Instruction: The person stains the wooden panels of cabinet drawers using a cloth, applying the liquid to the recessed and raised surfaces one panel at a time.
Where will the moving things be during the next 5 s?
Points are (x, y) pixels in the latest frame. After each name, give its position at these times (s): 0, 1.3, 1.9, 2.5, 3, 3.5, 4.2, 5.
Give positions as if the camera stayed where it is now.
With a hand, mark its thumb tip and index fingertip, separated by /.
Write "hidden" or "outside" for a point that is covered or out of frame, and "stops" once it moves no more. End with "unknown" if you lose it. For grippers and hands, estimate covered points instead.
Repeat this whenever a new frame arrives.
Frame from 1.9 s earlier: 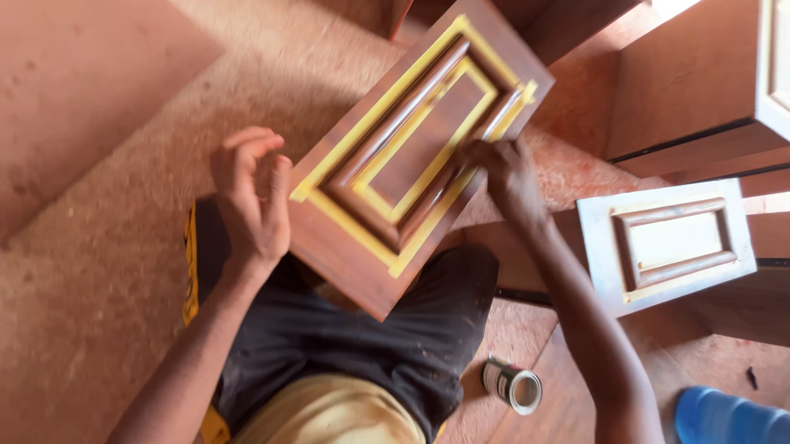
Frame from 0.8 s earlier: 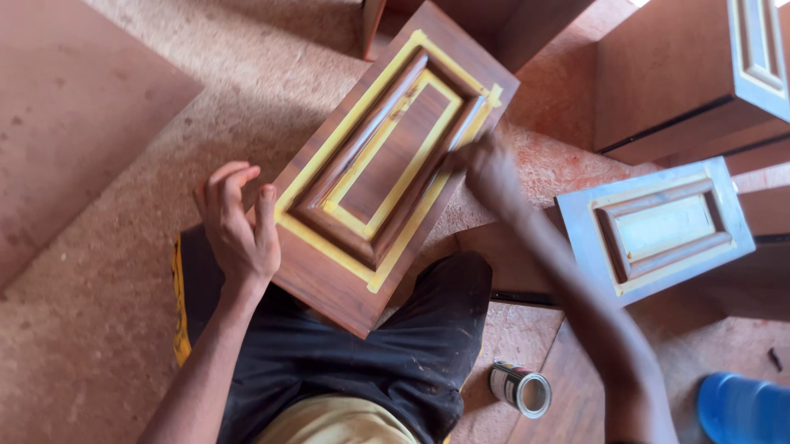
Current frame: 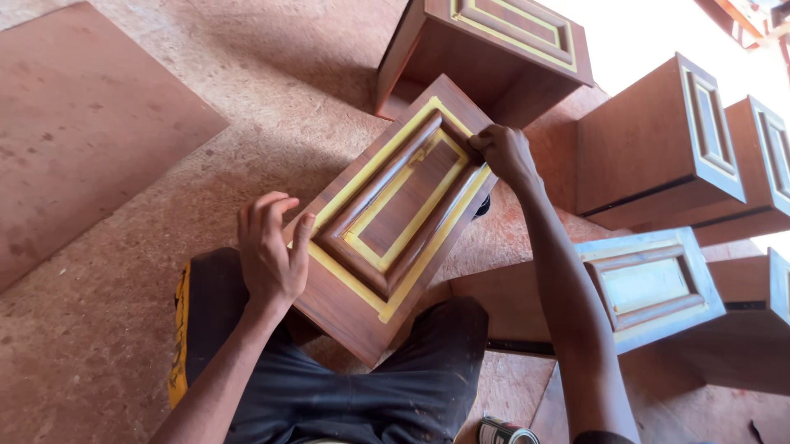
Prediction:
stained brown cloth: (476, 144) (365, 194) (466, 94) (363, 182) (343, 211) (330, 256) (359, 282) (393, 282)
left hand: (306, 213)/(291, 202) (301, 214)/(286, 205) (304, 216)/(288, 209) (303, 217)/(288, 210) (288, 222)/(280, 209) stops
right hand: (477, 134)/(478, 132) (396, 204)/(388, 200) (460, 99)/(460, 92) (374, 197)/(353, 180) (344, 205)/(334, 196) (349, 275)/(328, 260) (383, 282)/(344, 276) (418, 263)/(392, 266)

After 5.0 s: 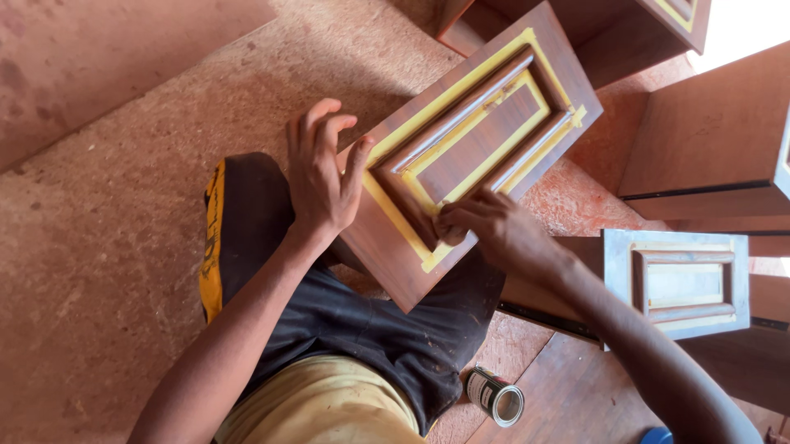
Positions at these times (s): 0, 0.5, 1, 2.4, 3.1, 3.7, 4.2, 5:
stained brown cloth: (449, 228) (501, 167) (586, 100) (545, 28) (531, 56) (394, 177) (532, 89) (576, 124)
left hand: (370, 137)/(350, 120) (369, 129)/(354, 116) (378, 122)/(363, 110) (374, 121)/(358, 113) (374, 129)/(352, 119) (372, 124)/(351, 116) stops
right hand: (481, 214)/(453, 211) (510, 185)/(486, 176) (583, 97)/(573, 97) (547, 19)/(543, 9) (545, 59)/(530, 50) (438, 186)/(401, 178) (554, 95)/(541, 73) (582, 119)/(575, 107)

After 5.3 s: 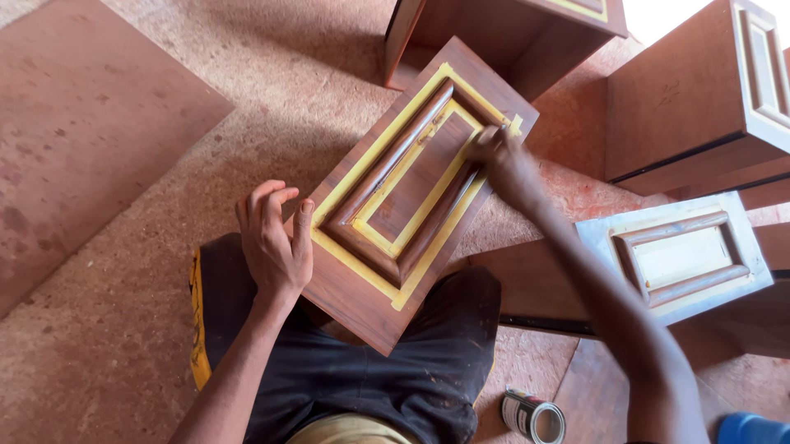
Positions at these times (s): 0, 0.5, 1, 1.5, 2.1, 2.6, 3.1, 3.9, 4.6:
stained brown cloth: (479, 148) (480, 162) (435, 265) (421, 281) (460, 252) (423, 221) (412, 138) (474, 64) (431, 145)
left hand: (309, 201)/(293, 193) (312, 203)/(295, 195) (309, 200)/(296, 195) (338, 201)/(318, 195) (315, 200)/(294, 192) stops
right hand: (485, 155)/(470, 150) (489, 164)/(472, 166) (452, 256)/(451, 264) (418, 223)/(410, 223) (480, 236)/(459, 227) (432, 198)/(424, 194) (414, 136)/(393, 142) (467, 62)/(457, 70) (446, 162)/(408, 156)

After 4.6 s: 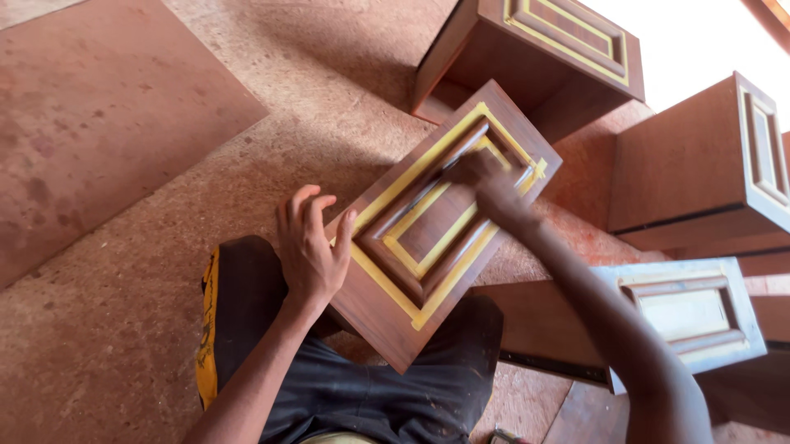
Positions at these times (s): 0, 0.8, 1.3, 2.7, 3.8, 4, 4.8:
stained brown cloth: (459, 171) (367, 241) (391, 243) (458, 339) (738, 303) (702, 315) (715, 296)
left hand: (352, 210)/(330, 201) (350, 206)/(328, 198) (349, 208)/(328, 199) (369, 212)/(359, 199) (634, 285)/(622, 275) (630, 251)/(613, 248) (589, 242)/(575, 242)
right hand: (472, 189)/(435, 180) (385, 264)/(360, 249) (414, 267)/(384, 240) (480, 346)/(464, 323) (735, 308)/(721, 294) (713, 318)/(712, 311) (715, 306)/(706, 293)

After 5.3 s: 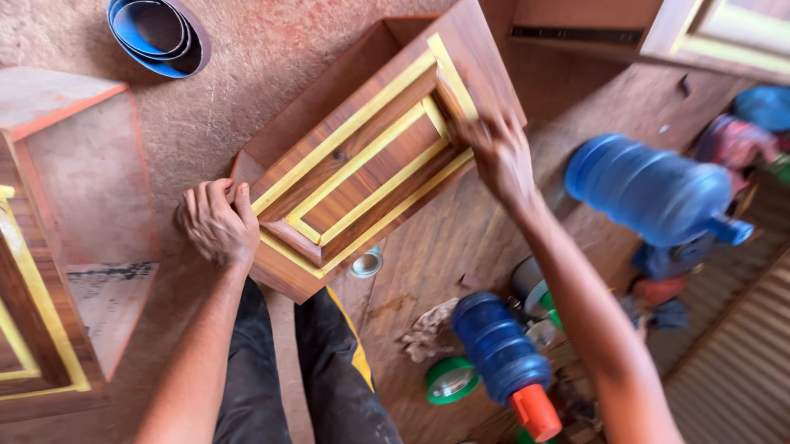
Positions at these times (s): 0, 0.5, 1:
stained brown cloth: (468, 131) (416, 73) (341, 167)
left hand: (248, 180)/(232, 184) (233, 196)/(220, 200) (232, 216)/(228, 219)
right hand: (471, 139)/(458, 121) (418, 82)/(417, 71) (371, 181)/(336, 162)

